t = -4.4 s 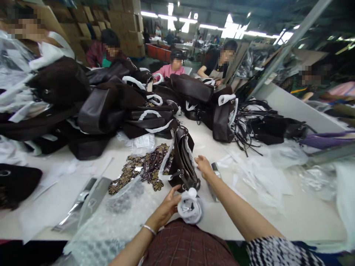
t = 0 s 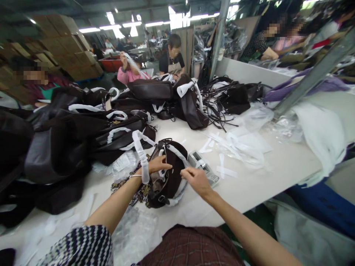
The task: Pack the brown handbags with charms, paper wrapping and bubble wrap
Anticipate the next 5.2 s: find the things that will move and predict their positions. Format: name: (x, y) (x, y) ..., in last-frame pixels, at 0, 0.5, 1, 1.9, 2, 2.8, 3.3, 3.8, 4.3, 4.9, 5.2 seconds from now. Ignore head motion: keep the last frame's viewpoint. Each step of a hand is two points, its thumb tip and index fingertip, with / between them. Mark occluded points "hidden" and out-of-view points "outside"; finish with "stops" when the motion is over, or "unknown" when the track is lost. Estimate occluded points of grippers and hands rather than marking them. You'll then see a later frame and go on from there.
brown handbag with white-wrapped handles: (168, 176) (167, 177) (167, 177) (159, 175) (160, 178) (149, 190) (148, 196) (146, 195) (154, 179) (161, 175) (159, 176)
white wrapping paper strip: hidden hidden hidden (135, 159) (136, 158) (130, 158) (98, 160) (88, 164) (130, 139) (128, 143) (125, 145)
right hand: (182, 173)/(180, 177) (184, 165)/(182, 160) (181, 166)/(183, 167) unknown

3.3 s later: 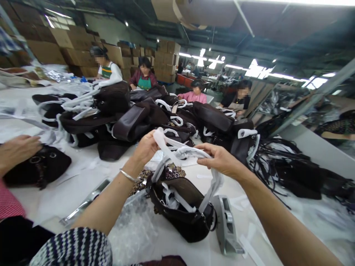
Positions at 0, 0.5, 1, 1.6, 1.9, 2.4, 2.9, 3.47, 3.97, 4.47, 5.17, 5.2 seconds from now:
brown handbag with white-wrapped handles: (182, 207) (179, 204) (189, 195) (195, 196) (184, 193) (190, 196) (189, 192) (189, 195) stops
white wrapping paper strip: (168, 150) (157, 147) (195, 150) (191, 152) (190, 152) hidden hidden hidden hidden hidden hidden hidden
left hand: (164, 138)/(162, 138) (144, 156)/(141, 148) (181, 165)/(178, 167) (191, 196)/(191, 189) (207, 207)/(206, 196) (211, 199)/(209, 199) (209, 195)/(205, 195) (208, 202)/(208, 192) (146, 231)/(148, 225) (158, 201)/(155, 194) (132, 189)/(132, 191) (132, 189)/(131, 191)
right hand: (198, 162)/(192, 151) (198, 159)/(193, 149) (214, 149)/(211, 133) (212, 157)/(216, 135) (242, 185)/(239, 181) (199, 264)/(196, 241) (207, 257)/(205, 258) (243, 261)/(238, 259) (258, 253)/(255, 252) (192, 253)/(189, 257) (160, 220)/(160, 209) (157, 220)/(158, 210)

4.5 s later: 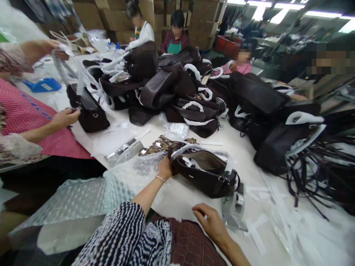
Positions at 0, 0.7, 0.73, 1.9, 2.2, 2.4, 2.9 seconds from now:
bag charm with metal ring: hidden (157, 150) (155, 148) (195, 189) (208, 209) (216, 219) (224, 228)
left hand: (173, 166)/(171, 160) (152, 149)/(152, 150) (152, 148)/(152, 150) (175, 180)/(180, 183) (200, 192)/(215, 194) (207, 206)/(214, 205) (215, 206)/(218, 205)
right hand: (195, 211)/(192, 213) (172, 179)/(174, 171) (170, 178)/(171, 171) (193, 174)/(188, 169) (205, 198)/(197, 199) (216, 210)/(215, 212) (230, 210)/(224, 214)

